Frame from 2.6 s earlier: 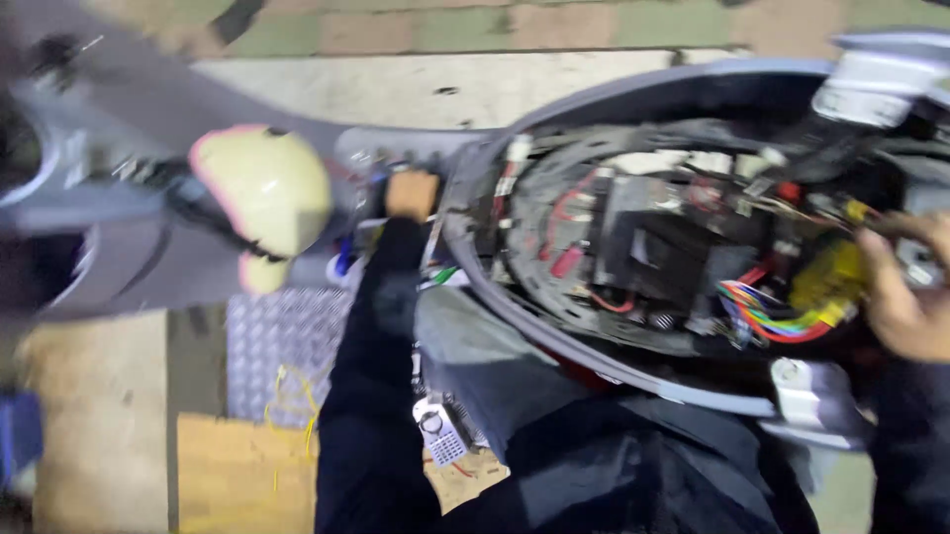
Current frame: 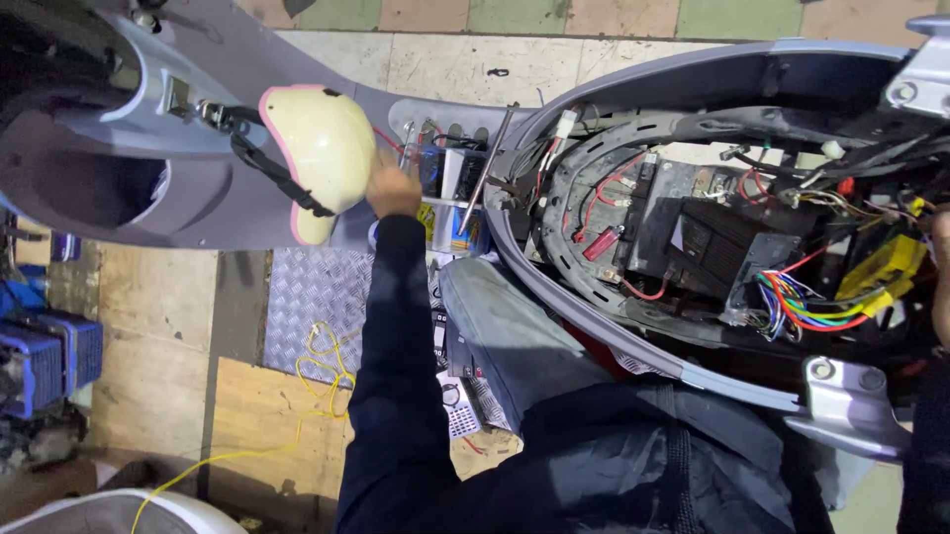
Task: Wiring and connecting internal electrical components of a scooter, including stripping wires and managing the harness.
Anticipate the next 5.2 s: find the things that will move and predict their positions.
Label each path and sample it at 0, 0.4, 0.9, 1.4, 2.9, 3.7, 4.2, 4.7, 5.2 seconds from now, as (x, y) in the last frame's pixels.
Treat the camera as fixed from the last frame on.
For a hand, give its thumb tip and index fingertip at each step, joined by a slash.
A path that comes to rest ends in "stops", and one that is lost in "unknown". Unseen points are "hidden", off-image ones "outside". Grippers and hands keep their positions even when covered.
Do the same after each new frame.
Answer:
clear plastic compartment box: (442, 200) (427, 197) (376, 225) (635, 191) (621, 214) stops
bunch of thin harness wires: (883, 212) (892, 215) (897, 218) (908, 225) (898, 220) (905, 224) (919, 224) (926, 224) (927, 224)
left hand: (414, 154)/(386, 148) (387, 203)/(383, 201) (294, 222)/(287, 227) (550, 157)/(531, 168) (658, 176)/(650, 168) (580, 154)/(578, 160) (862, 181)/(863, 152) (905, 189)/(889, 179) (911, 195)/(889, 182)
right hand: (945, 220)/(920, 214) (945, 220)/(933, 228) (936, 223)/(944, 231) outside (934, 225)/(943, 225) (926, 235)/(933, 236) (943, 240)/outside outside outside

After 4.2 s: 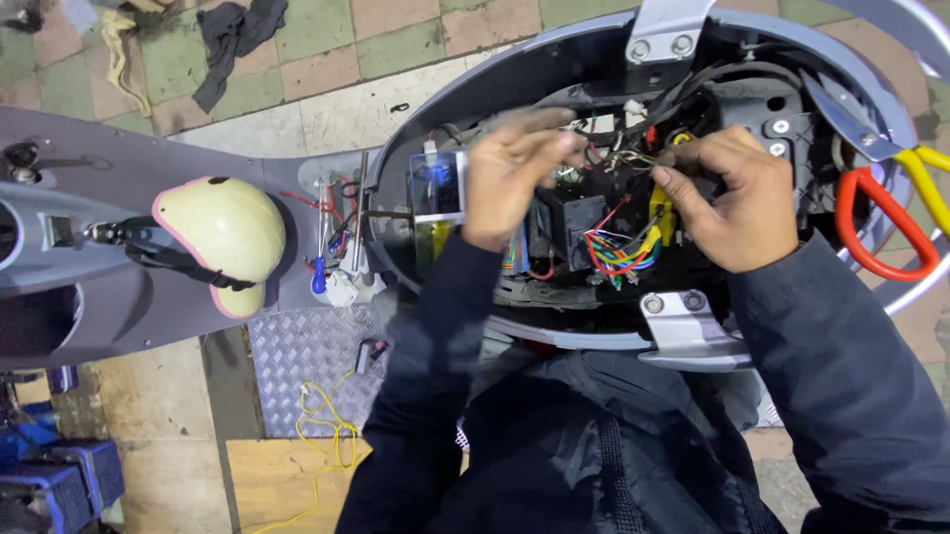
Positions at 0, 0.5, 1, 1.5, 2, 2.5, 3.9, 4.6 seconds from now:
bunch of thin harness wires: (635, 160) (640, 159) (640, 158) (644, 158) (674, 155) (684, 118) (652, 135) (675, 121)
pink wire with white connector: hidden hidden hidden hidden (705, 171) (704, 156) (745, 138) (686, 138)
left hand: (571, 141)/(568, 116) (615, 135)/(614, 128) (618, 139)/(612, 131) (634, 150)/(624, 128) (668, 156)/(660, 137) (686, 92)/(675, 88) (636, 129)/(626, 128) (667, 124)/(666, 103)
right hand: (654, 168)/(663, 165) (657, 165)/(663, 161) (658, 166)/(662, 165) (654, 170)/(662, 155) (674, 172)/(702, 114) (691, 129)/(696, 127) (759, 88)/(762, 99) (698, 114)/(696, 104)

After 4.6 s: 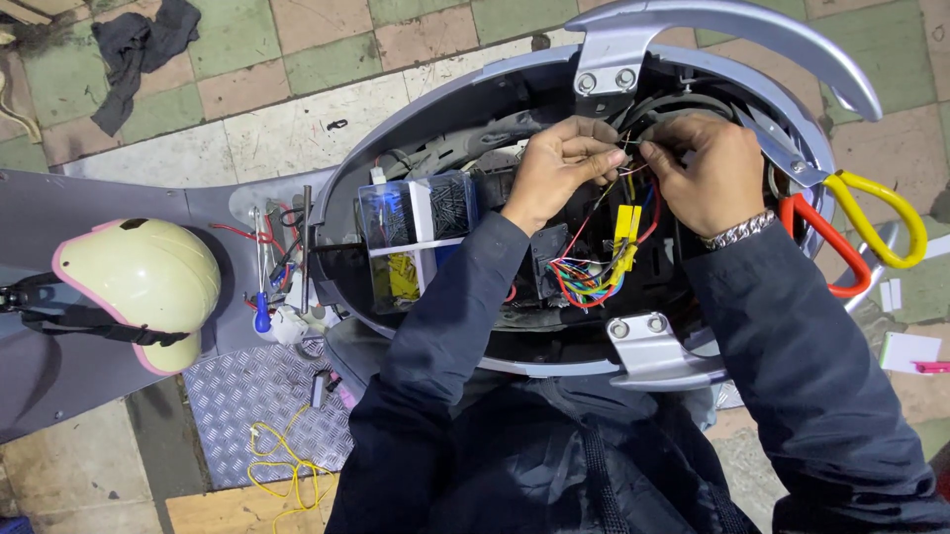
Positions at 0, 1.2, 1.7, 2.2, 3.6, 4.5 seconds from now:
bunch of thin harness wires: (626, 151) (628, 154) (626, 151) (623, 154) (624, 168) (611, 165)
pink wire with white connector: (638, 168) hidden hidden hidden (629, 188) hidden
left hand: (618, 154)/(615, 133) (630, 159)/(629, 148) (615, 162)/(623, 150) (613, 157)/(624, 147) (629, 175)/(628, 165) (609, 166)/(617, 142)
right hand: (647, 146)/(645, 135) (639, 143)/(641, 133) (638, 141)/(644, 124) (639, 156)/(638, 151) (632, 161)/(635, 152) (615, 176)/(613, 164)

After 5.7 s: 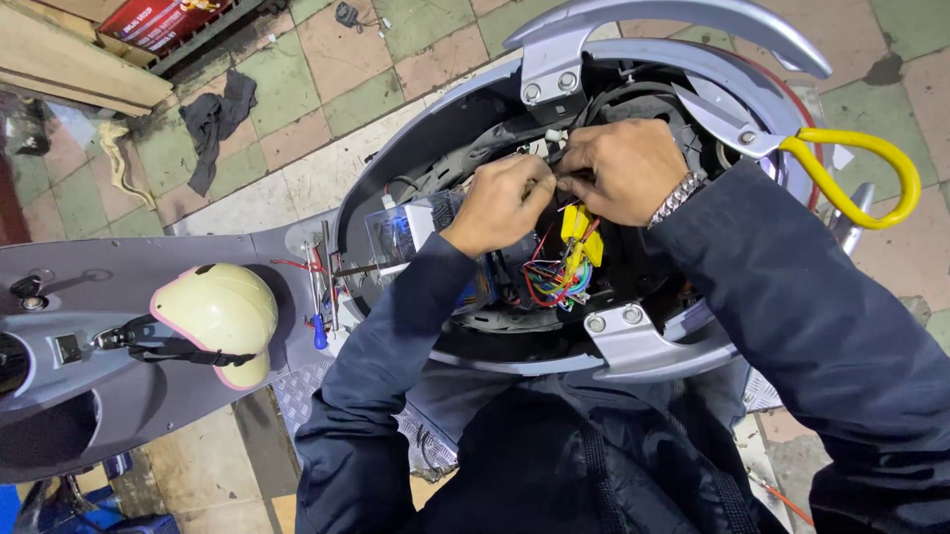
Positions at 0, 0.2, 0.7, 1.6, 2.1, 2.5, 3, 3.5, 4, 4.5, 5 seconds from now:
scissors with red and yellow handles: (762, 144) (762, 144) (762, 144) (762, 144) (762, 144) (762, 147) (665, 185) (594, 185) (592, 184) (592, 186) (774, 134)
bunch of thin harness wires: (555, 177) (555, 176) (557, 175) (555, 176) (550, 168) (545, 185) (543, 188) (536, 186) (532, 185) (531, 188) (552, 190)
left hand: (552, 179)/(549, 181) (550, 172)/(552, 191) (548, 186)/(554, 172) (550, 169)/(554, 180) (543, 166)/(545, 195) (534, 183)/(539, 177) (537, 187)/(537, 192) (530, 185)/(532, 185) (529, 186)/(526, 184) (526, 187)/(526, 187) (550, 196)/(541, 173)
right hand: (566, 186)/(568, 179) (567, 184)/(568, 179) (570, 182)/(569, 173) (567, 183)/(576, 179) (610, 172)/(611, 112) (795, 221)/(840, 138) (690, 224)/(698, 153) (610, 215)/(626, 152) (618, 201)/(621, 155) (626, 178)/(633, 163) (790, 164)/(848, 119)

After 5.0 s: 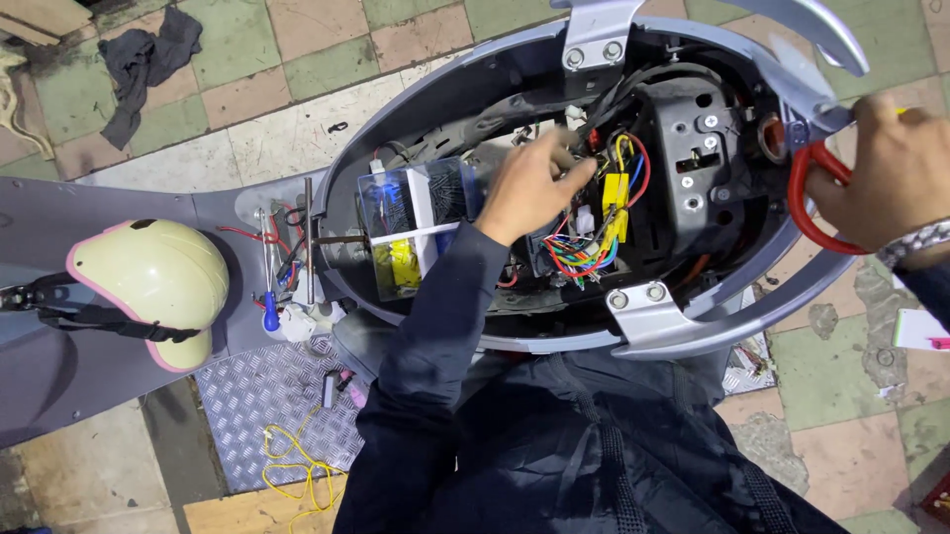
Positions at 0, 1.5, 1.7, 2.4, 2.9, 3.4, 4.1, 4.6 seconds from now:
scissors with red and yellow handles: (809, 126) hidden hidden hidden (859, 127) stops
bunch of thin harness wires: (592, 160) (601, 140) (601, 138) (610, 138) (609, 138) (610, 142) stops
pink wire with white connector: (585, 217) (604, 153) (604, 151) (619, 140) (617, 142) (623, 138) (613, 155) (612, 158)
left hand: (593, 165)/(579, 143) (592, 149)/(604, 132) (591, 147)/(604, 132) (597, 153)/(605, 135) (600, 151)/(606, 138) (603, 153)/(604, 145) (601, 160)/(598, 135) (599, 160)/(596, 136)
right hand: (808, 160)/(864, 123) (619, 133)/(626, 129) (630, 125)/(630, 124) (627, 121)/(626, 108) (627, 126)/(624, 113) (634, 124)/(633, 114) (620, 135)/(626, 129) (612, 140)/(633, 129)

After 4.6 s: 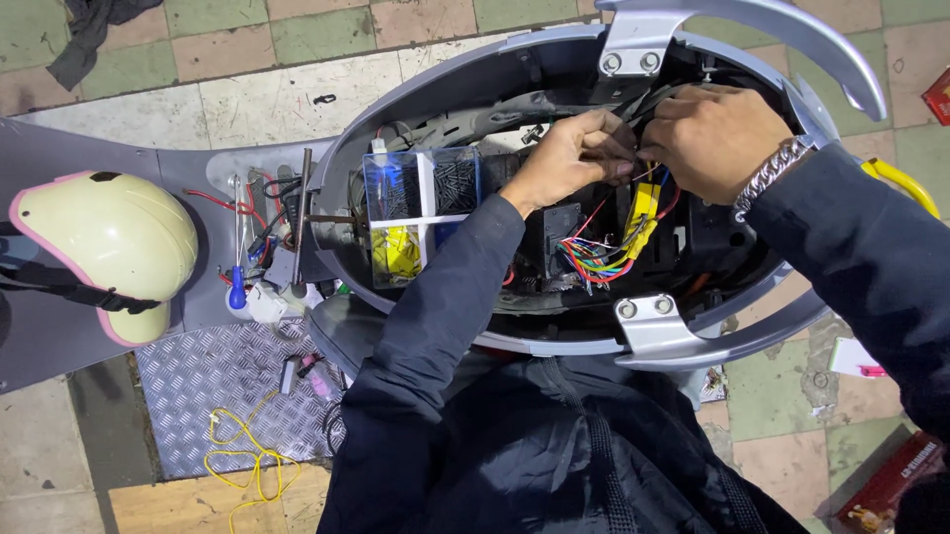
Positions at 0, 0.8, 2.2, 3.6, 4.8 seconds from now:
left hand: (630, 171)/(630, 146) (631, 163)/(628, 151) (632, 163)/(638, 142) (636, 148)/(637, 133) (637, 152)/(633, 129)

